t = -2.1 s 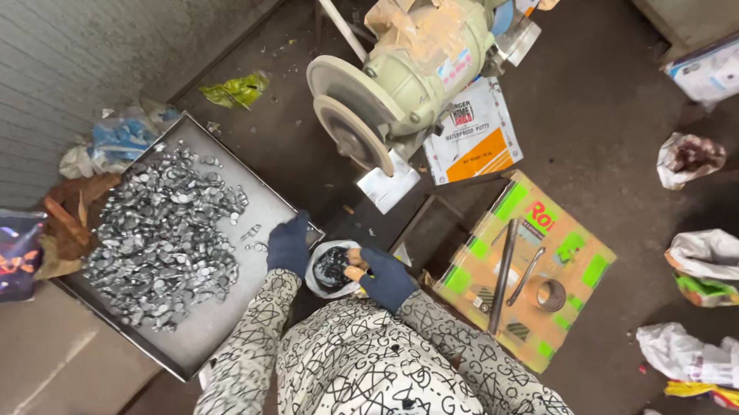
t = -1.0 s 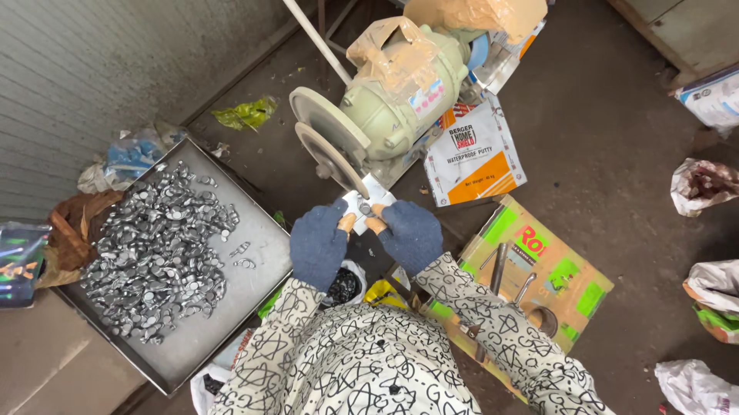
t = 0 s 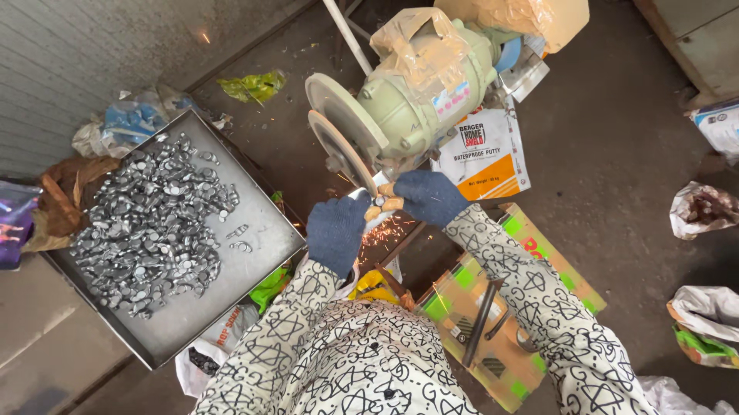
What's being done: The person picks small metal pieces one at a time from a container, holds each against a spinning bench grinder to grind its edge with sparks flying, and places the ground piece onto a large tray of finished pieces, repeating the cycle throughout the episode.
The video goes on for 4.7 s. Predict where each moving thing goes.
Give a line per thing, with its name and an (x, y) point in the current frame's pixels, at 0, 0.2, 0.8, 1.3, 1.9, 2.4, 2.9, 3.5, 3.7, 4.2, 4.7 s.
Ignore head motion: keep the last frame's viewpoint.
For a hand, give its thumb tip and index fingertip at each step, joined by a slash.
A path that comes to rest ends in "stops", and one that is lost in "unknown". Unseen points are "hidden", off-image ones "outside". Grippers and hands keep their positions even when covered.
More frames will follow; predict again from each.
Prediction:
small shiny metal piece: (238, 231) (238, 231) hidden hidden (384, 196) (383, 255) hidden hidden hidden hidden hidden
small shiny metal piece: (242, 246) (242, 246) (242, 246) (242, 246) (242, 246) (242, 246) (242, 246) (337, 217) (375, 206) (385, 195) (382, 232)
left hand: (365, 212)/(363, 195) (365, 216)/(361, 206) (248, 233)/(240, 215) (336, 260)/(333, 227) (363, 207)/(361, 200) (357, 283)/(365, 262) (312, 288)/(313, 262) (315, 262)/(323, 233) (353, 215)/(348, 198) (360, 205)/(360, 189) (370, 254)/(370, 243)
right hand: (385, 211)/(380, 193) (386, 209)/(384, 194) (390, 282)/(357, 279) (336, 282)/(342, 251) (387, 211)/(390, 196) (381, 277)/(385, 253) (384, 280)/(370, 268) (323, 279)/(324, 258) (363, 230)/(371, 212) (385, 208)/(388, 192) (389, 244)/(390, 226)

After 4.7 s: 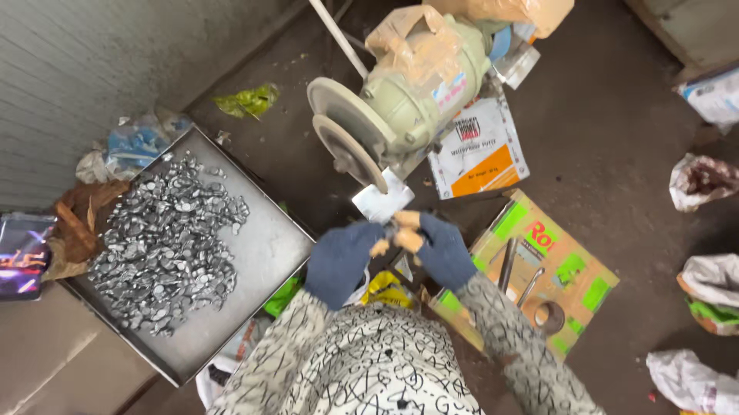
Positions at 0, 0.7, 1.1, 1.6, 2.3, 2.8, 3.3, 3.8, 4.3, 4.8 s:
small shiny metal piece: hidden hidden hidden (369, 230) (390, 196) (389, 194) (387, 196) hidden hidden hidden
small shiny metal piece: hidden hidden hidden (250, 237) (250, 237) (250, 237) (250, 237) (250, 237) (314, 219) (391, 197)
left hand: (384, 247)/(383, 237) (351, 298)/(360, 271) (248, 205)/(254, 196) (360, 228)/(370, 209) (379, 198)/(370, 195) (371, 208)/(370, 188) (379, 211)/(377, 199) (335, 247)/(323, 216) (309, 247)/(320, 234) (377, 205)/(367, 198)
right hand: (401, 237)/(400, 221) (388, 268)/(372, 263) (332, 295)/(328, 299) (386, 243)/(376, 239) (392, 208)/(400, 192) (397, 205)/(396, 189) (396, 199)/(392, 184) (380, 269)/(366, 285) (336, 277)/(342, 247) (390, 209)/(401, 197)

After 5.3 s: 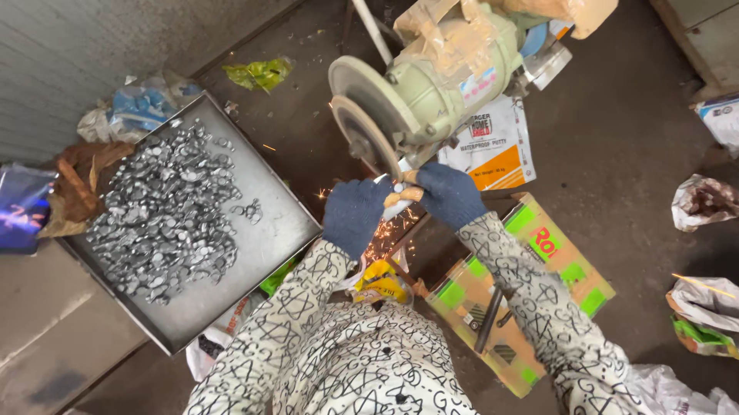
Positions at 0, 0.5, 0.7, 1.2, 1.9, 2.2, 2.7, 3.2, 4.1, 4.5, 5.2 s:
small shiny metal piece: hidden hidden hidden (337, 258) (402, 192) (401, 188) (410, 248) hidden hidden hidden hidden
small shiny metal piece: hidden hidden hidden hidden hidden hidden hidden (307, 232) (405, 189) (400, 193) (405, 240)
left hand: (384, 199)/(387, 185) (264, 220)/(257, 196) (259, 225)/(259, 209) (325, 250)/(331, 232) (384, 202)/(381, 191) (386, 196)/(383, 183) (385, 250)/(385, 223) (318, 231)/(308, 217) (375, 192)/(378, 183) (388, 210)/(389, 187) (394, 251)/(391, 223)
right hand: (405, 193)/(408, 177) (399, 260)/(366, 258) (391, 260)/(353, 255) (362, 261)/(340, 265) (403, 210)/(411, 194) (404, 201)/(408, 186) (426, 225)/(407, 231) (359, 260)/(351, 261) (404, 201)/(413, 189) (404, 208)/(409, 191) (407, 260)/(418, 231)

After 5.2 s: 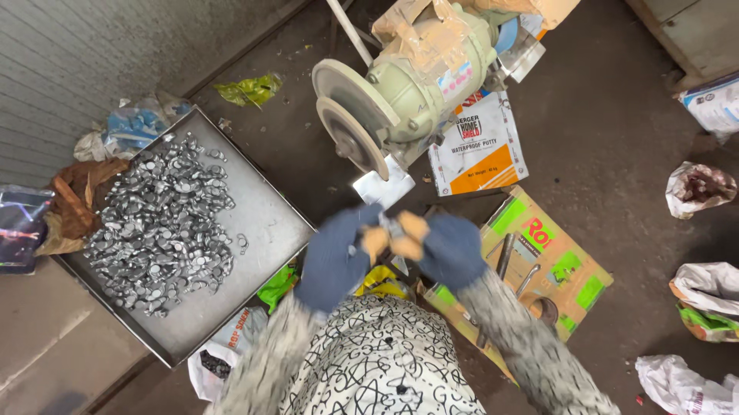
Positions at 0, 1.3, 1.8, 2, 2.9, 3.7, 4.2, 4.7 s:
small shiny metal piece: (241, 243) hidden (371, 223) (389, 188) (389, 183) hidden hidden hidden
small shiny metal piece: hidden hidden hidden hidden hidden hidden (355, 209) (392, 181)
left hand: (379, 236)/(375, 210) (276, 239)/(249, 217) (359, 228)/(365, 206) (374, 203)/(376, 178) (377, 194)/(376, 182) (234, 165)/(236, 153) (351, 226)/(348, 220) (372, 187)/(366, 180)
right hand: (394, 247)/(403, 217) (382, 258)/(371, 263) (369, 233)/(378, 214) (395, 198)/(401, 179) (396, 188)/(396, 172) (362, 257)/(361, 255) (352, 232)/(361, 217) (391, 192)/(400, 181)

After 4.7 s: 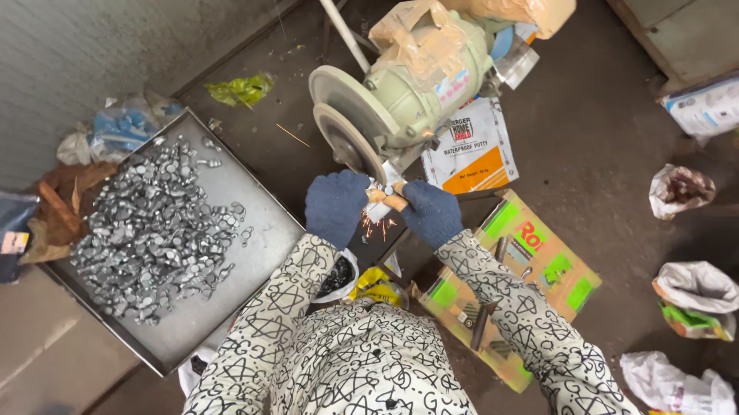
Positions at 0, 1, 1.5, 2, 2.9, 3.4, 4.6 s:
left hand: (367, 195)/(361, 189) (252, 218)/(251, 206) (273, 233)/(275, 221) (282, 234)/(268, 200) (368, 207)/(366, 187) (367, 199)/(366, 180) (334, 243)/(337, 216)
right hand: (386, 202)/(395, 190) (334, 270)/(328, 269) (329, 262)/(326, 259) (354, 266)/(349, 261) (387, 208)/(394, 191) (391, 201)/(394, 186) (339, 255)/(345, 244)

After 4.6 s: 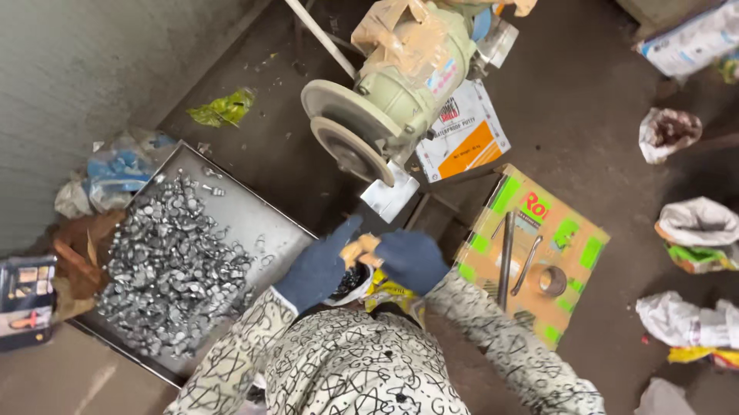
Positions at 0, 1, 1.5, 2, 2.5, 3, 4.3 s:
small shiny metal piece: hidden hidden hidden (391, 216) (392, 187) hidden hidden
left hand: (354, 250)/(351, 223) (384, 199)/(381, 186) (270, 240)/(261, 233) (379, 211)/(375, 187) (387, 198)/(379, 191) (375, 254)/(365, 242) (209, 196)/(207, 177)
right hand: (363, 262)/(366, 250) (402, 193)/(394, 178) (370, 275)/(370, 279) (390, 231)/(391, 216) (407, 194)/(403, 183) (401, 238)/(390, 246) (399, 278)/(389, 284)

